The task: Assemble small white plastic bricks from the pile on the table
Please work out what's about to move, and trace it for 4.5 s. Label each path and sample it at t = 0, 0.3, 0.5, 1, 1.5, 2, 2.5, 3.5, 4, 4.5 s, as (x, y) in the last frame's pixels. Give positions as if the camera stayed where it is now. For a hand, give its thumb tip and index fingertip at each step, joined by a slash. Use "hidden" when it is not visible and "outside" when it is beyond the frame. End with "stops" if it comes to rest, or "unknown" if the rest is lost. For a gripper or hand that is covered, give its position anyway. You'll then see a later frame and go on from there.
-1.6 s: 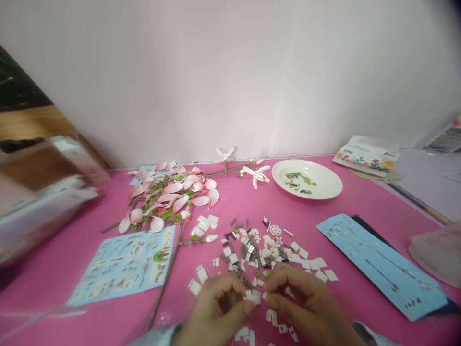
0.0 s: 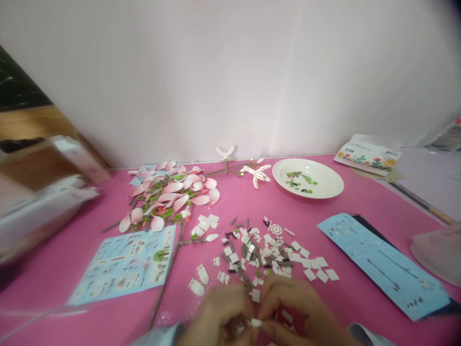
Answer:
white square brick: (256, 323) (256, 327) (256, 320) (256, 321) (255, 308) stops
white brick assembly with clips: hidden hidden hidden hidden hidden hidden hidden (258, 311) (244, 292) (241, 287)
left hand: (262, 321)/(241, 335) (267, 325)/(244, 342) (260, 321)/(242, 334) (253, 305)/(240, 326) (229, 269)/(234, 291) (226, 265)/(230, 287) (224, 263)/(229, 286) (252, 303)/(253, 313) (244, 287)/(237, 300) (237, 281)/(233, 295)
right hand: (262, 318)/(266, 329) (265, 320)/(265, 334) (264, 320)/(266, 328) (264, 314)/(262, 323) (270, 307)/(263, 313) (269, 310)/(265, 317) (258, 326)/(265, 339) (265, 302)/(262, 308) (283, 282)/(272, 286) (280, 284)/(275, 290)

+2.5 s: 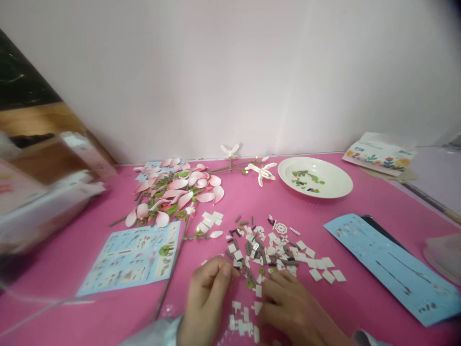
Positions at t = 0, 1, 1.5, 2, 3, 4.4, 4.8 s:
white brick assembly with clips: hidden (263, 308) (249, 289) (246, 284) (232, 272) (226, 264) (231, 268)
left hand: (229, 259)/(233, 283) (257, 301)/(257, 310) (248, 284)/(241, 297) (242, 278)/(237, 291) (229, 262)/(224, 281) (223, 254)/(218, 276) (230, 259)/(222, 281)
right hand: (262, 323)/(269, 336) (270, 300)/(267, 306) (288, 281)/(276, 284) (285, 283)/(280, 289) (297, 280)/(275, 272) (276, 284)/(249, 272) (281, 287)/(252, 273)

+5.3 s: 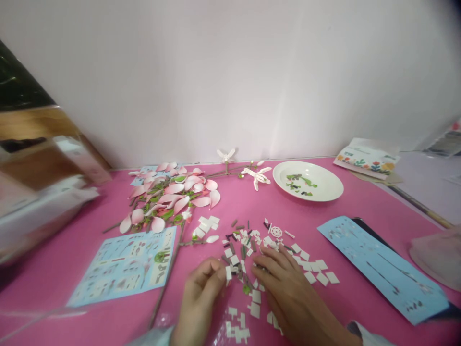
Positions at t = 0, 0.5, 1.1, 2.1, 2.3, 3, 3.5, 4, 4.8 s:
white brick assembly with clips: (228, 273) (230, 273) (232, 275) (254, 294) (256, 296) (258, 306) (258, 304) (257, 297) (256, 305)
small white clip piece: hidden hidden (253, 264) (261, 303) (262, 304) hidden hidden hidden hidden
left hand: (226, 263)/(219, 285) (227, 265)/(222, 286) (229, 267)/(223, 285) (255, 294)/(249, 307) (255, 295)/(253, 304) (258, 311)/(254, 305) (260, 309)/(252, 305) (256, 303)/(251, 308) (256, 312)/(249, 308)
right hand: (278, 289)/(247, 274) (280, 289)/(249, 269) (273, 284)/(247, 272) (260, 301)/(255, 296) (258, 301)/(253, 297) (261, 304)/(262, 311) (262, 301)/(265, 309) (262, 294)/(264, 304) (260, 301)/(263, 310)

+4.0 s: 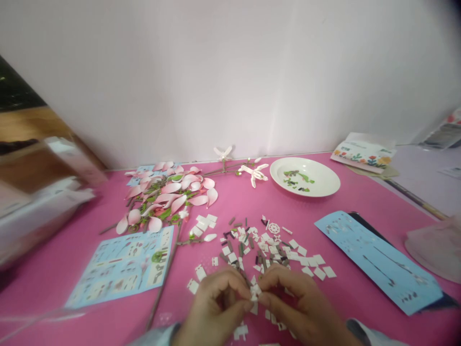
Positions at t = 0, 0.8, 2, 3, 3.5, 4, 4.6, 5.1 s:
white brick assembly with clips: (254, 294) (253, 301) (249, 294) (245, 292) (248, 295) (252, 303) (253, 300) (256, 304)
left hand: (254, 300)/(248, 304) (254, 308)/(247, 305) (255, 295)/(243, 298) (254, 290)/(240, 296) (257, 294)/(244, 298) (249, 302)/(250, 301) (255, 308)/(256, 302) (256, 311)/(256, 309)
right hand: (259, 290)/(262, 301) (257, 298)/(261, 306) (255, 299)/(262, 310) (259, 296)/(253, 301) (263, 292)/(264, 300) (260, 301)/(264, 313) (261, 297)/(266, 309) (257, 302)/(264, 308)

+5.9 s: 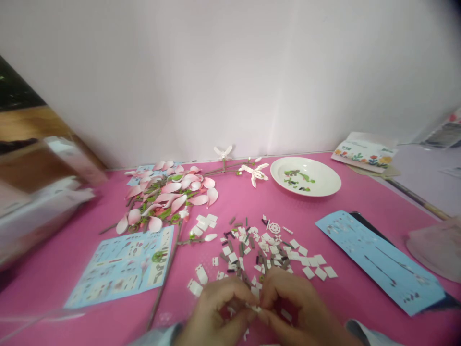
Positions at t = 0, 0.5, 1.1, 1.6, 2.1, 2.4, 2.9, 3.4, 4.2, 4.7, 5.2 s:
white brick assembly with clips: (256, 309) (257, 306) (256, 305) (256, 310) (256, 312) (256, 311) (255, 306) (242, 285) (245, 285) stops
left hand: (251, 313)/(257, 309) (259, 310)/(263, 305) (260, 312)/(258, 303) (260, 315)/(257, 312) (259, 317)/(257, 317) (260, 317)/(260, 313) (259, 317)/(260, 303) (249, 282)/(243, 288) (253, 288)/(247, 280) (259, 293)/(250, 289) (258, 290)/(249, 289)
right hand: (260, 307)/(271, 318) (262, 305)/(272, 320) (264, 302)/(269, 319) (261, 306)/(269, 324) (264, 312)/(272, 331) (264, 303)/(270, 323) (265, 302)/(268, 327) (269, 272)/(272, 287) (273, 258)/(268, 260) (274, 265)/(266, 264) (271, 267)/(263, 272)

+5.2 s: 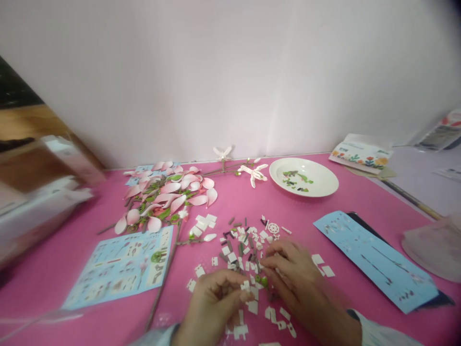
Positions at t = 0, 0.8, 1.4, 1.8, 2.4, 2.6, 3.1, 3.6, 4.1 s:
white brick assembly with clips: (245, 285) (251, 296) (252, 300) (253, 302) (254, 307) (253, 307) (257, 321) (246, 294) (248, 294)
small white clip piece: (261, 266) (256, 298) hidden hidden hidden hidden hidden hidden hidden
left hand: (257, 289)/(249, 288) (258, 297)/(249, 305) (259, 307)/(251, 305) (258, 307)/(252, 307) (259, 315)/(253, 310) (260, 314)/(253, 311) (260, 328)/(255, 327) (254, 297)/(244, 303) (255, 298)/(245, 304)
right hand: (269, 266)/(262, 272) (261, 292)/(257, 299) (261, 294)/(259, 303) (262, 298)/(263, 309) (263, 303)/(268, 318) (261, 304)/(266, 319) (262, 326)/(270, 338) (277, 259)/(275, 268) (277, 260)/(273, 262)

